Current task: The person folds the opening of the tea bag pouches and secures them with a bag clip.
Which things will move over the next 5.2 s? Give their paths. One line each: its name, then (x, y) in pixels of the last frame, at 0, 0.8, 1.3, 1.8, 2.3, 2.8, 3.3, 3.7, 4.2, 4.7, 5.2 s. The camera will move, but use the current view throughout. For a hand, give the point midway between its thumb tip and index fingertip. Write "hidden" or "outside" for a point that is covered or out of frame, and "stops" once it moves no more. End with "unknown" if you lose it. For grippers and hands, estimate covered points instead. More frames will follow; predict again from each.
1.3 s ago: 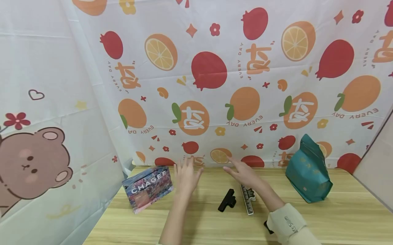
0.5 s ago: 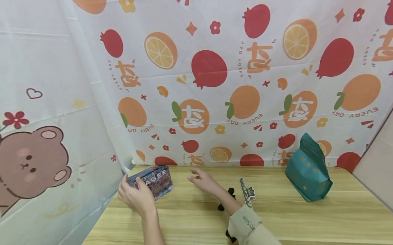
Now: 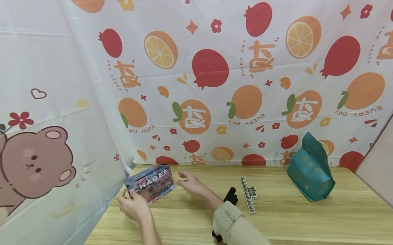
colorful CHAGEE tea pouch: (150, 186) (153, 188) (156, 189) (158, 192) (162, 191) (165, 191) (169, 192) (171, 191) (174, 192) (177, 192) (181, 192)
left hand: (115, 191) (120, 196) (119, 191) (121, 190) (127, 187) (129, 187) (133, 185) (136, 184) (141, 183) (145, 182) (149, 181)
right hand: (166, 177) (167, 178) (164, 181) (167, 179) (171, 180) (175, 179) (179, 180) (182, 180) (186, 180) (189, 181) (193, 182)

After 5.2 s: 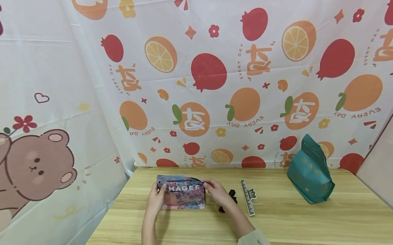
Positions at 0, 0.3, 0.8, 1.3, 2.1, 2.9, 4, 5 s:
left hand: (150, 182) (151, 184) (153, 183) (160, 174) (180, 180) (184, 184) stops

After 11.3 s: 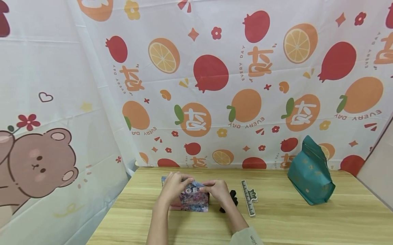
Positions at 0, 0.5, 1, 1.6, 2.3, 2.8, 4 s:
left hand: (183, 181) (183, 182) (186, 185) (186, 184) (185, 184) (186, 186) (189, 188)

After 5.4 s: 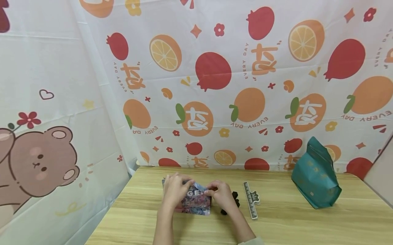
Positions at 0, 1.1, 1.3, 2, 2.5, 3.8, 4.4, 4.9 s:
right hand: (194, 192) (194, 192) (195, 192) (188, 188) (188, 188) (188, 189) (192, 181) (215, 189)

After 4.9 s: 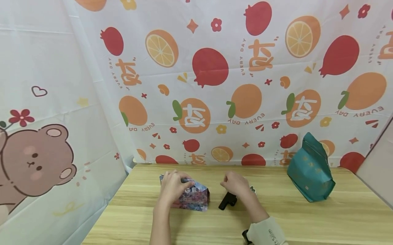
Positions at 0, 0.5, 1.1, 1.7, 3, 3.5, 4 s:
black bag clip: (228, 200) (227, 199) (227, 196) (225, 184) (209, 169) (203, 173) (198, 179)
right hand: (213, 186) (222, 196) (220, 194) (217, 185) (203, 168) (197, 170) (192, 174)

